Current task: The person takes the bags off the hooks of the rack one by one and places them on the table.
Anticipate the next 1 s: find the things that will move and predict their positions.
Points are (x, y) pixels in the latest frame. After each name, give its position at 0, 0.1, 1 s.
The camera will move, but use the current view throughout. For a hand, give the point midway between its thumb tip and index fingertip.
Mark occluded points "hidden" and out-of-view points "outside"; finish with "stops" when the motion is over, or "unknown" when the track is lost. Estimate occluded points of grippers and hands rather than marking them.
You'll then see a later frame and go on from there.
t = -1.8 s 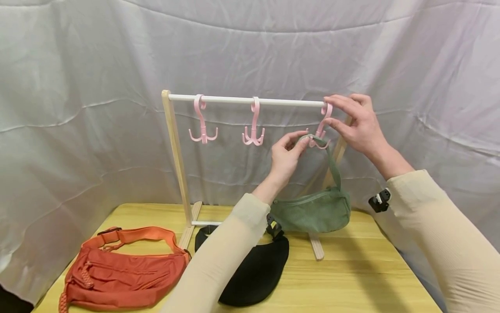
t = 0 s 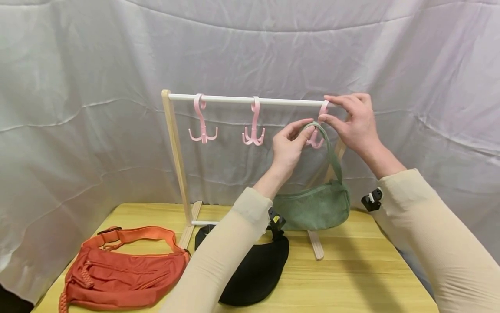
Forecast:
green corduroy shoulder bag: (312, 207) (313, 208) (315, 218)

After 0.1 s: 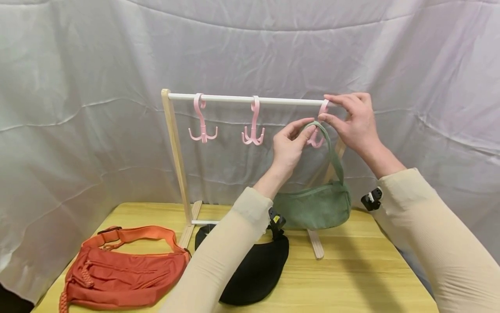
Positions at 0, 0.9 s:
green corduroy shoulder bag: (312, 207) (315, 217)

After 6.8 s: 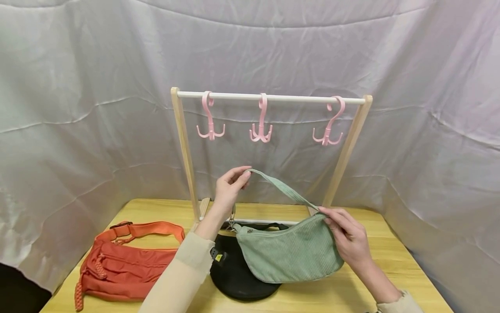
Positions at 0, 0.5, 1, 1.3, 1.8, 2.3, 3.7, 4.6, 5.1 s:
left hand: (252, 170) (253, 182) (254, 193) (254, 196) (253, 198) (253, 206) (253, 207) (255, 210) (256, 216)
right hand: (324, 213) (327, 213) (329, 213) (329, 212) (331, 211) (334, 211) (335, 214) (337, 214) (339, 215)

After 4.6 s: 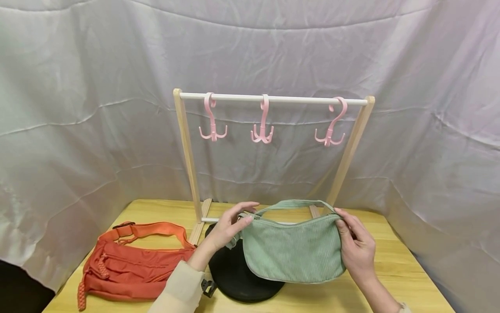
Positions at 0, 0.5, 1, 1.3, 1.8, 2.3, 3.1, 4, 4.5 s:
green corduroy shoulder bag: (295, 250) (296, 251) (303, 253) (307, 254) (320, 260) (335, 268) (358, 281) (375, 288) (374, 290)
left hand: (257, 211) (258, 218) (266, 222) (274, 223) (289, 227) (304, 234) (324, 251) (335, 257) (331, 261)
right hand: (339, 215) (341, 217) (346, 218) (349, 220) (359, 224) (371, 231) (388, 242) (401, 251) (397, 257)

